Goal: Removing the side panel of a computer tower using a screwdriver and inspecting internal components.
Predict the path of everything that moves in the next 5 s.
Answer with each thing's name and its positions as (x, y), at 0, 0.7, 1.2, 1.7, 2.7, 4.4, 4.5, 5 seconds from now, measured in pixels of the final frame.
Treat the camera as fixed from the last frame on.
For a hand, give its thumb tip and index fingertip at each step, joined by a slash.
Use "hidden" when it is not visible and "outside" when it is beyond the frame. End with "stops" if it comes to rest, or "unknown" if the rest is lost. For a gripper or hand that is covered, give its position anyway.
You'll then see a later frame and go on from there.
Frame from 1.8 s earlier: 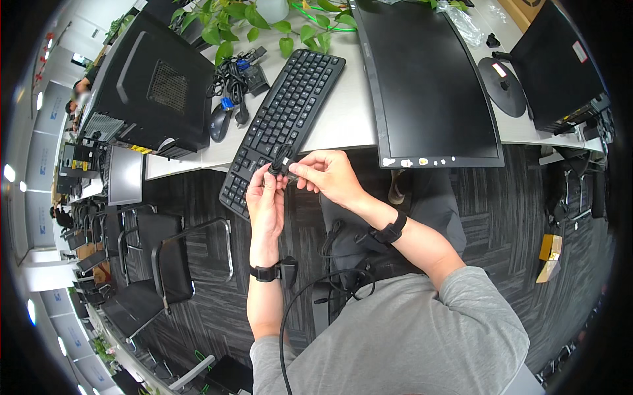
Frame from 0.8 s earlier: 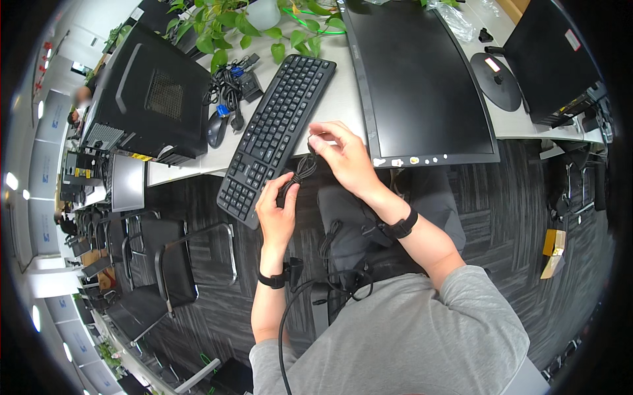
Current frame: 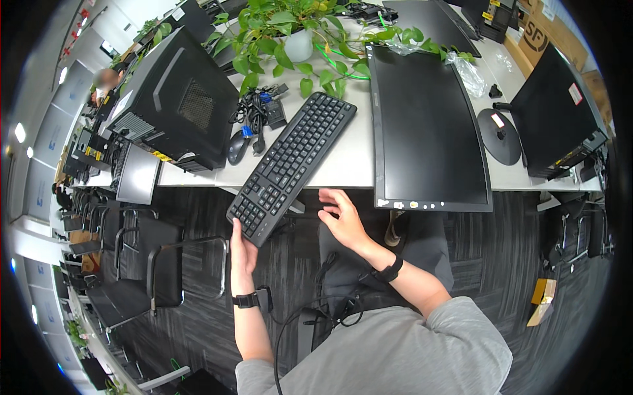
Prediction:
black keyboard: (294, 161) (279, 148) (254, 128) (250, 113) stops
coiled black USB cable: hidden hidden (285, 184) (275, 169) (275, 169) hidden hidden hidden
black monitor with stickers: (427, 128) (427, 128) (427, 128) (427, 128) (431, 135) (348, 136) stops
left hand: (234, 220)/(246, 211) (262, 228)/(255, 213) (231, 184)/(230, 174) (218, 153)/(226, 149) (352, 178)/(355, 187) (240, 209)/(259, 203) (240, 214)/(260, 207) (290, 228)/(302, 230)
right hand: (320, 213)/(318, 192) (345, 243)/(343, 238) (362, 236)/(359, 233) (389, 230)/(386, 222) (498, 205)/(482, 196) (438, 199)/(441, 188) (458, 189)/(462, 178) (483, 132)/(487, 132)

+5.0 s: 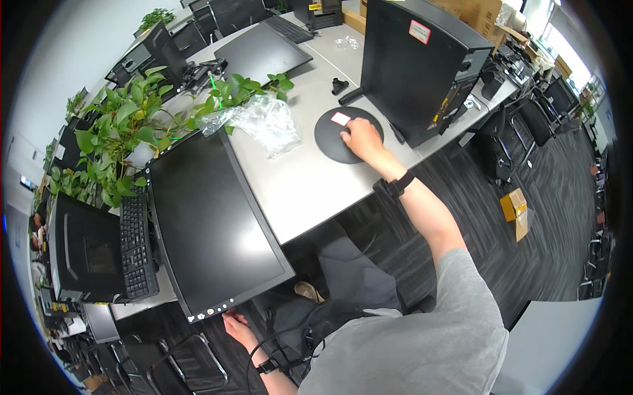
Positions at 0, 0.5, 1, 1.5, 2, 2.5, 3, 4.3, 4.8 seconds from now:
round black monitor base: (347, 134) (307, 106) (297, 108) stops
clear plastic wrap: (267, 121) (267, 121) (245, 133) (205, 113) (185, 177) stops
black monitor stand neck: (350, 96) (350, 96) (350, 96) (350, 96) (350, 96) (350, 96) (350, 96) (318, 83) (315, 87)
black-handled screwdriver: (397, 132) (397, 132) (397, 132) (397, 132) (397, 132) (397, 132) (384, 125) hidden hidden
left hand: (221, 314)/(233, 308) (230, 318)/(239, 314) (240, 316)/(247, 313) (244, 326)/(252, 322) (245, 332)/(251, 328) (256, 319)/(259, 318) (260, 311)/(262, 310) (255, 312)/(260, 313) (263, 305)/(265, 306)
right hand: (341, 136)/(347, 132) (293, 109)/(298, 99) (252, 151)/(261, 151) (201, 142)/(200, 140) (175, 243)/(164, 231) (313, 191)/(310, 180) (386, 140)/(388, 134) (313, 92)/(324, 82) (320, 97)/(320, 82)

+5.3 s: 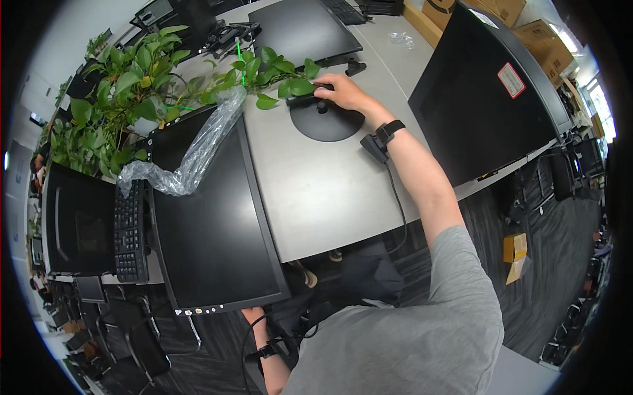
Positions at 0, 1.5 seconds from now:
black monitor stand neck: (305, 99) (291, 98)
right hand: (318, 92)/(318, 81) (306, 110)/(307, 91)

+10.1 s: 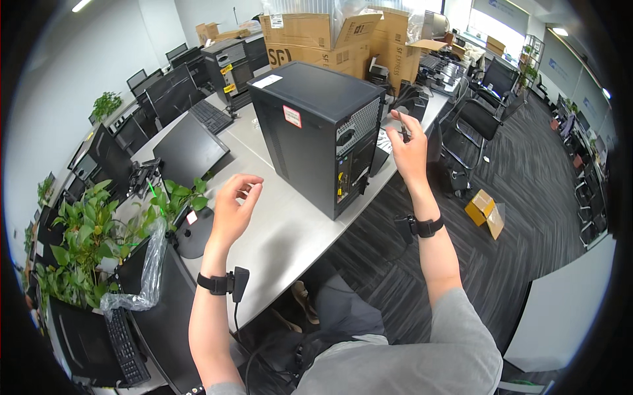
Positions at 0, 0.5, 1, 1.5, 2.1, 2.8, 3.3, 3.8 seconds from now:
black-handled screwdriver: (404, 129) (391, 137) (390, 111) (395, 113) (298, 246) (340, 324) (360, 317) (340, 320)
black computer tower with red-bordered label: (318, 134) (318, 134) (315, 133) (312, 134) (258, 201) (273, 231) (282, 234) (275, 231)
left hand: (260, 186)/(261, 183) (270, 186)/(271, 180) (254, 97)/(239, 94) (250, 89)/(243, 97) (161, 210)/(191, 193) (204, 280)/(240, 275) (217, 288)/(251, 289) (205, 273)/(239, 286)
right hand: (388, 126)/(392, 124) (381, 134)/(386, 125) (379, 102)/(385, 95) (378, 100)/(375, 95) (273, 221)/(271, 205) (316, 307)/(314, 301) (336, 299)/(338, 296) (318, 302)/(319, 299)

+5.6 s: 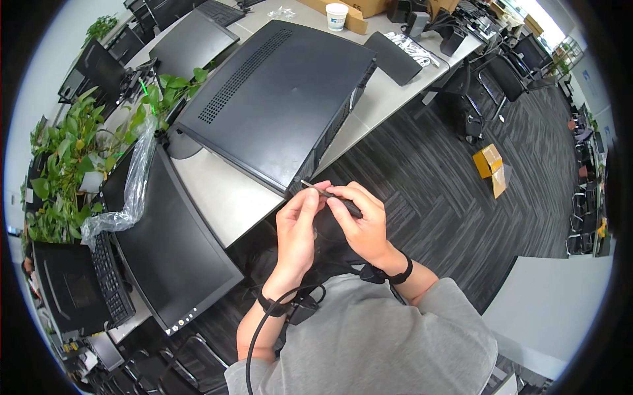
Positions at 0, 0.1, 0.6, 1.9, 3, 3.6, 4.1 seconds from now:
black-handled screwdriver: (334, 198) (334, 198) (332, 197) (322, 198) (256, 249) (254, 247) (255, 253)
left hand: (313, 192)/(326, 186) (315, 191)/(327, 186) (311, 190)/(323, 187) (322, 199)/(327, 180) (256, 247)/(269, 239) (255, 244)/(268, 238) (255, 251)/(268, 247)
right hand: (330, 201)/(330, 189) (330, 199)/(329, 188) (349, 209)/(336, 207) (335, 216)/(336, 202) (296, 182)/(297, 174) (296, 179)/(298, 171) (301, 180)/(299, 175)

